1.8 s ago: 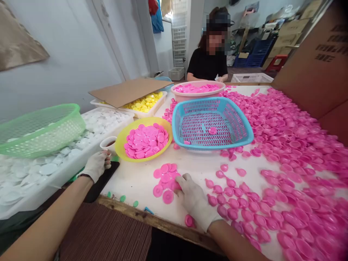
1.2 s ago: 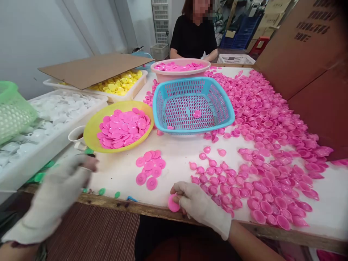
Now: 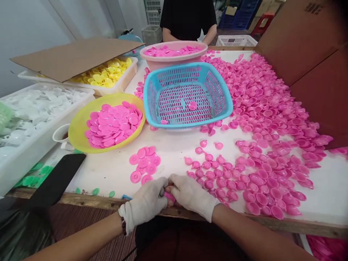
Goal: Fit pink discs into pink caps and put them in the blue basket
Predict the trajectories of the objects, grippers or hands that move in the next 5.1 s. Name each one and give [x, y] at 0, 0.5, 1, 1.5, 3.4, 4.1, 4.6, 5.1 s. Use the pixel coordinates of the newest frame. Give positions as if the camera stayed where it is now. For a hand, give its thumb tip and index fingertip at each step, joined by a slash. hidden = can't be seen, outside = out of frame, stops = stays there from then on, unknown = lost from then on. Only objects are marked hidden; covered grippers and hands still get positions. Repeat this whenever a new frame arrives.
pink disc: [170, 196] [181, 141] [203, 119] stops
pink cap: [170, 198] [182, 144] hidden hidden hidden hidden hidden hidden
pink disc: [147, 180] [147, 181] [156, 189] [185, 187] [208, 80] stops
pink cap: hidden [192, 180] [184, 184] [185, 188] [211, 100] hidden hidden hidden
pink disc: hidden hidden hidden hidden hidden [170, 183] [172, 191] [172, 192]
left hand: [169, 200]/[167, 195] [149, 184]/[150, 181] [158, 184]/[153, 186] [179, 183]/[180, 183] [179, 182]/[188, 175] [166, 187]/[166, 183] [171, 192]/[170, 188] [173, 198]/[172, 187]
right hand: [170, 187]/[171, 190] [190, 153]/[187, 154] [192, 181]/[188, 184] [186, 181]/[183, 178] [173, 160]/[167, 155] [175, 179]/[172, 185] [175, 191]/[174, 188] [173, 189]/[171, 190]

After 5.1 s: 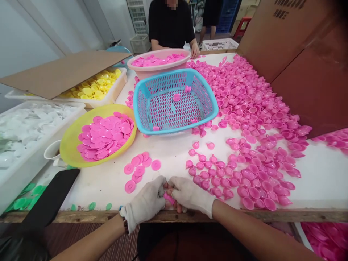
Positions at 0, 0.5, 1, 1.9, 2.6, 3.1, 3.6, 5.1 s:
pink disc: [169, 197] [184, 95] stops
pink cap: [169, 199] [194, 100] hidden hidden hidden hidden hidden hidden
pink disc: [156, 165] [156, 165] [157, 163] [167, 181] [167, 165] [166, 114] stops
pink cap: hidden hidden [164, 181] [167, 184] [167, 167] [174, 108] hidden hidden
pink cap: hidden hidden [167, 198] [167, 198] [167, 198] [153, 189] [159, 192] hidden
pink disc: hidden hidden hidden hidden [145, 163] [152, 175] [160, 188] [187, 94]
left hand: [169, 203]/[168, 192] [182, 181]/[191, 172] [158, 194]/[165, 187] [167, 181]/[163, 182] [164, 185]/[160, 182] [155, 189]/[156, 187] [163, 182]/[162, 187] [189, 166]/[194, 159]
right hand: [169, 194]/[168, 195] [177, 148]/[174, 144] [163, 167]/[161, 169] [168, 180]/[167, 180] [170, 163]/[169, 160] unknown

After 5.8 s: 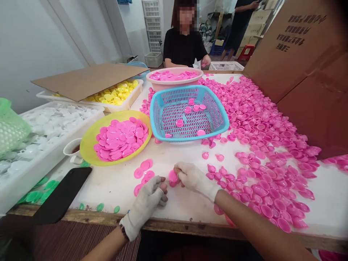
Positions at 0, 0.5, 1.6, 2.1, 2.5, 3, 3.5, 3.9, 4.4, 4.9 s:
pink disc: [173, 176] [173, 180] [175, 182] [198, 116] hidden hidden hidden hidden hidden hidden
pink cap: [173, 183] [173, 184] [175, 184] [198, 117] hidden hidden hidden hidden hidden hidden
pink disc: hidden hidden hidden [147, 178] [146, 177] [165, 170] [170, 183] [172, 183] [172, 184] [187, 130]
pink cap: hidden hidden hidden hidden hidden [171, 185] [171, 187] [172, 186] [174, 185] [193, 121]
left hand: [168, 184]/[167, 181] [174, 179]/[171, 182] [173, 179]/[170, 180] [207, 164]/[207, 158] [169, 199]/[178, 190] [161, 186]/[163, 188] [172, 180]/[167, 181] [174, 180]/[169, 182] [171, 183]/[169, 182] [212, 198]/[210, 180]
right hand: [178, 172]/[175, 175] [175, 180]/[174, 181] [171, 179]/[171, 181] [192, 146]/[189, 145] [157, 172]/[153, 176] [172, 173]/[164, 171] [175, 182]/[175, 186] [172, 183]/[171, 181] [177, 177]/[176, 178] [179, 157]/[173, 157]

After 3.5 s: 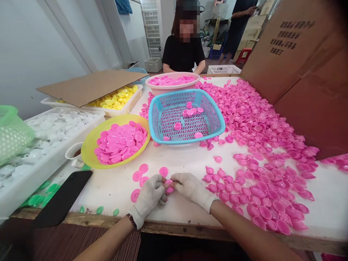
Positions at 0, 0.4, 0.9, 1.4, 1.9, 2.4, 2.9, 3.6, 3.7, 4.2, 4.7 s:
pink disc: [169, 186] [171, 186] [171, 186] [186, 133] stops
pink cap: [170, 189] [171, 188] [173, 187] [190, 124] hidden hidden hidden hidden hidden hidden hidden
pink disc: [164, 172] [164, 172] [164, 172] [164, 172] [166, 171] [171, 185] [173, 188] [185, 134] [190, 117] hidden hidden
pink cap: hidden hidden hidden hidden [171, 189] [171, 189] [173, 190] [185, 136] hidden hidden hidden
pink disc: hidden hidden hidden [145, 182] [145, 182] [145, 182] [145, 182] [145, 182] [145, 182] [144, 183] [169, 180]
left hand: [170, 183]/[166, 183] [172, 182]/[167, 184] [170, 185]/[168, 184] [210, 200]/[208, 182] [162, 184]/[165, 182] [172, 184]/[169, 185] [174, 186]/[170, 186] [177, 187]/[177, 183] [192, 197]/[196, 189] [167, 217]/[170, 203] [163, 194]/[164, 186]
right hand: [174, 184]/[174, 188] [171, 186]/[170, 183] [175, 179]/[174, 180] [177, 159]/[171, 159] [169, 173]/[165, 174] [174, 185]/[171, 186] [172, 187]/[171, 186] [195, 152]/[193, 144] [197, 146]/[195, 141] [146, 186]/[147, 182] [176, 179]/[173, 183]

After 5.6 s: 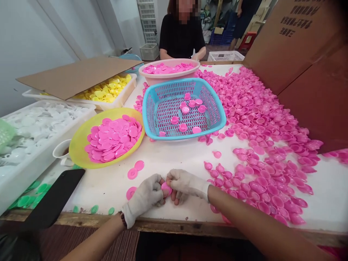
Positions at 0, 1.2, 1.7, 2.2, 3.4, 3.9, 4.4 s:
pink disc: [139, 165] [169, 177] [179, 186] [180, 184] hidden hidden hidden
pink disc: [133, 173] [133, 173] [133, 173] [133, 173] hidden [175, 187] [175, 185]
left hand: [169, 190]/[164, 187] [168, 175]/[167, 177] [183, 183]/[177, 182] [179, 186]/[178, 181] [175, 220]/[180, 198] [173, 188]/[171, 188] [175, 183]/[172, 185]
right hand: [170, 188]/[167, 185] [181, 176]/[177, 177] [179, 182]/[179, 183] [177, 179]/[178, 180] unknown

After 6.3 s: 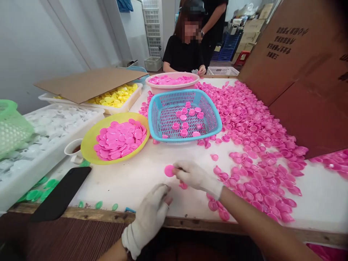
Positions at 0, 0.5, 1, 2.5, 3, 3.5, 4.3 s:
pink disc: [170, 170] [182, 187] [182, 186] hidden hidden hidden hidden
handful of pink discs: hidden hidden hidden [135, 132] [120, 135] [175, 161] [171, 176]
left hand: [169, 197]/[172, 189] [182, 182]/[181, 184] [184, 186]/[182, 184] [138, 138]/[133, 133] [126, 121]/[123, 125] unknown
right hand: [174, 173]/[173, 177] [185, 187]/[185, 185] [182, 183]/[183, 182] [164, 187]/[159, 180] [164, 188]/[160, 182] [182, 163]/[176, 160] [184, 169]/[181, 164]

